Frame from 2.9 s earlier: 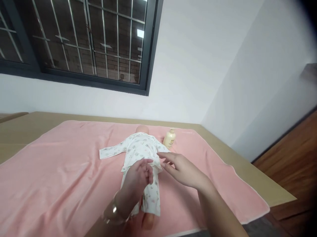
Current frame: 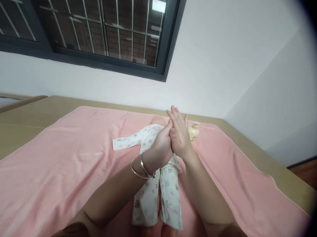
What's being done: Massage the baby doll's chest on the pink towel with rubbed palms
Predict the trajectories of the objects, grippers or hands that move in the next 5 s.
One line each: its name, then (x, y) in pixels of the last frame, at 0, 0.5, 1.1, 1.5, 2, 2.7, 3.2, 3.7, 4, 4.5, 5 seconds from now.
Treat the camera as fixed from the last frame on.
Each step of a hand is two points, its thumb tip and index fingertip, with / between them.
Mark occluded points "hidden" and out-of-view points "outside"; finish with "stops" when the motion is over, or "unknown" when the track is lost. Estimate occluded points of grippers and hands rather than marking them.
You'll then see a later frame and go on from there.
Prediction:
baby doll in white patterned pajamas: (158, 165) (158, 165) (159, 160) stops
left hand: (172, 119)/(181, 111) (167, 121)/(172, 114) (150, 119)/(154, 122) (148, 119)/(153, 124) (149, 119)/(153, 125) (156, 128)/(157, 127) (157, 129)/(155, 130) (158, 133)/(157, 133) (158, 130)/(155, 131) (160, 130)/(157, 131) (159, 129)/(160, 132)
right hand: (170, 126)/(164, 109) (162, 131)/(160, 111) (157, 132)/(161, 127) (156, 132)/(154, 127) (155, 134)/(150, 131) (161, 130)/(163, 127) (161, 129)/(163, 132) (160, 136)/(160, 136) (162, 130)/(166, 133) (162, 129)/(165, 133) (161, 133)/(160, 135)

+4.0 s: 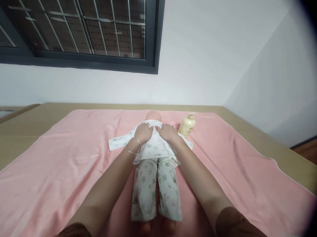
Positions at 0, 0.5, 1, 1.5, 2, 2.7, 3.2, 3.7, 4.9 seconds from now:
right hand: (156, 126)/(162, 128) (157, 125)/(161, 129) (155, 129)/(154, 131) (156, 126)/(160, 129) (156, 126)/(160, 129) (157, 125)/(157, 128) (155, 127)/(158, 129) (155, 129)/(154, 133) (155, 129)/(156, 127)

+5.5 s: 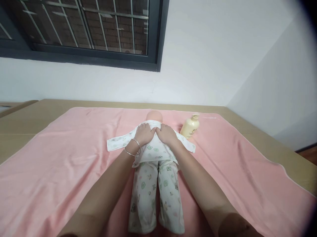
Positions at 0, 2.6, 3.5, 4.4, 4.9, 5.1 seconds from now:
left hand: (154, 127)/(150, 127) (150, 130)/(152, 127) (153, 131)/(152, 130) (155, 128)/(149, 125) (152, 120)/(152, 121) (148, 116)/(151, 119)
right hand: (157, 127)/(160, 128) (158, 127)/(159, 129) (158, 130)/(157, 130) (157, 129)/(161, 128) (159, 124)/(161, 119) (151, 129)/(154, 120)

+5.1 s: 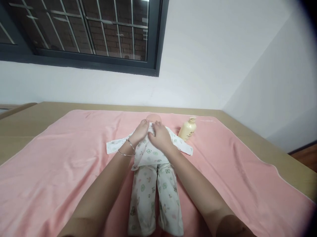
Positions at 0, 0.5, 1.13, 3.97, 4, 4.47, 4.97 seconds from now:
left hand: (148, 119)/(150, 121) (148, 120)/(150, 122) (152, 129)/(152, 129) (143, 114)/(153, 106) (148, 116)/(155, 106) (160, 122)/(166, 118) unknown
right hand: (151, 132)/(153, 123) (149, 133)/(151, 125) (155, 129)/(153, 125) (134, 160)/(137, 123) (140, 153)/(141, 121) (153, 132)/(151, 116) (167, 127)/(153, 116)

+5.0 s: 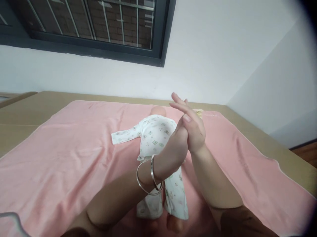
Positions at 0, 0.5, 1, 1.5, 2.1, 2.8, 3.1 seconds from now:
right hand: (182, 115)/(165, 104) (147, 132)/(144, 109) (170, 113)/(170, 103) (156, 124)/(159, 117) (157, 125)/(161, 118) (153, 131)/(155, 122) (159, 122)/(158, 118)

